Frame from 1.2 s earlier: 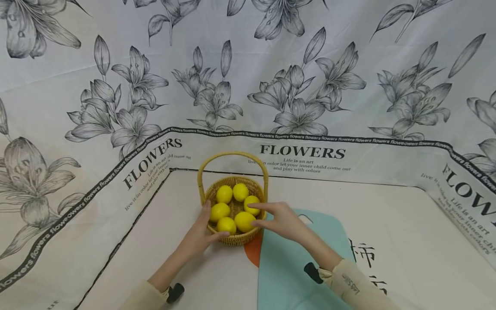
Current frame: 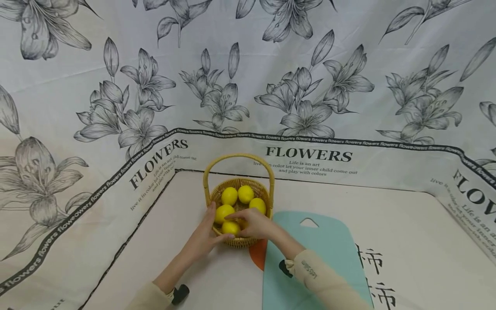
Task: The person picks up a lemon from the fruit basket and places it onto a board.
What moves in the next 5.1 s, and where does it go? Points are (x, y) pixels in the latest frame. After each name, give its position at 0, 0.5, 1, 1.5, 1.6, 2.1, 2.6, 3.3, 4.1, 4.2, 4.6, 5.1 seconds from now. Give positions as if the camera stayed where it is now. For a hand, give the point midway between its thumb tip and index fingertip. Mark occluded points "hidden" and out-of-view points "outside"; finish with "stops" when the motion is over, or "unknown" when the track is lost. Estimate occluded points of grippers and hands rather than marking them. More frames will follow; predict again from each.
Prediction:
yellow lemon: (230, 229) (230, 229) (231, 226) (233, 222) (235, 221) (243, 219) (251, 218) (271, 217) (282, 225) (283, 226) stops
right hand: (239, 226) (238, 227) (238, 224) (241, 220) (242, 219) (251, 216) (260, 215) (280, 215) (291, 222) (292, 223) stops

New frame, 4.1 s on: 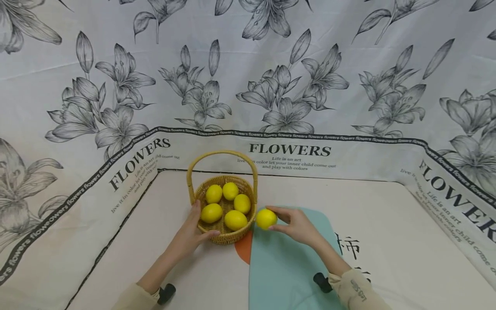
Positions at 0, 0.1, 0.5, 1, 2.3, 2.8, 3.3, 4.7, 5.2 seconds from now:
yellow lemon: (266, 219) (267, 220) (268, 223) (268, 223) (274, 231) stops
right hand: (274, 216) (275, 217) (276, 219) (277, 219) (279, 226) (277, 226) (277, 225) (253, 207) (242, 206)

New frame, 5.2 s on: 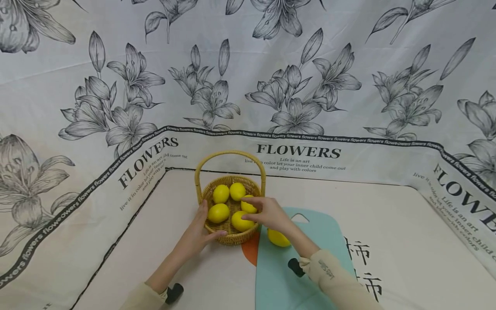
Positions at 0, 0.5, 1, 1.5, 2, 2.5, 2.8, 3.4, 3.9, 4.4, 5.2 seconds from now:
yellow lemon: (243, 221) (243, 221) (243, 221) (240, 221) (239, 221) (239, 221) (239, 219) (239, 217) (242, 215) (247, 216) (265, 219)
right hand: (249, 207) (246, 208) (243, 212) (244, 217) (244, 220) (243, 219) (243, 217) (244, 214) (247, 212) (252, 213) (269, 215)

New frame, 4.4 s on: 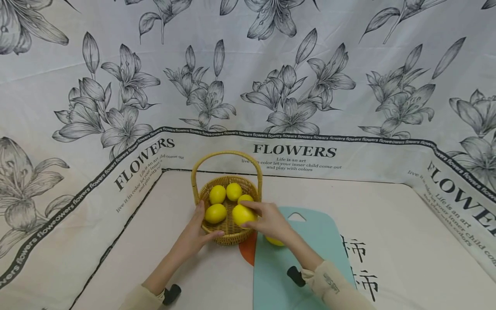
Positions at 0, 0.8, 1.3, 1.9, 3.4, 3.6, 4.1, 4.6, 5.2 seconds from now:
yellow lemon: (244, 216) (262, 218) (275, 221) (288, 224) (309, 233) (311, 235) (312, 238) stops
right hand: (249, 213) (266, 215) (280, 218) (293, 220) (314, 229) (316, 230) stops

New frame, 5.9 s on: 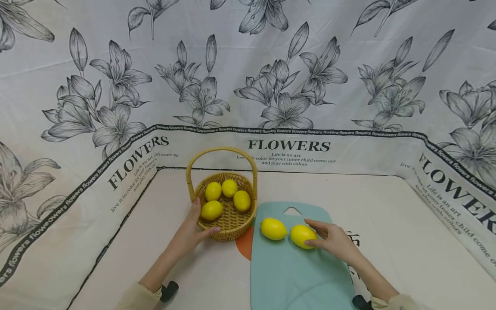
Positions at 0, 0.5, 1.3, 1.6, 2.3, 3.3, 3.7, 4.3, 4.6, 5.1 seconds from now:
right hand: (311, 230) (309, 231) (306, 225) (300, 222) (284, 215) (253, 208) (243, 205) (230, 205) (226, 204) (222, 202)

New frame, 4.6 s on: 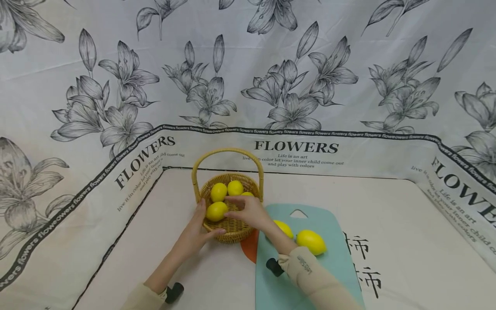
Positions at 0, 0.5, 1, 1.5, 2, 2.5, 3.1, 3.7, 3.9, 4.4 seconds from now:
right hand: (232, 205) (228, 203) (224, 204) stops

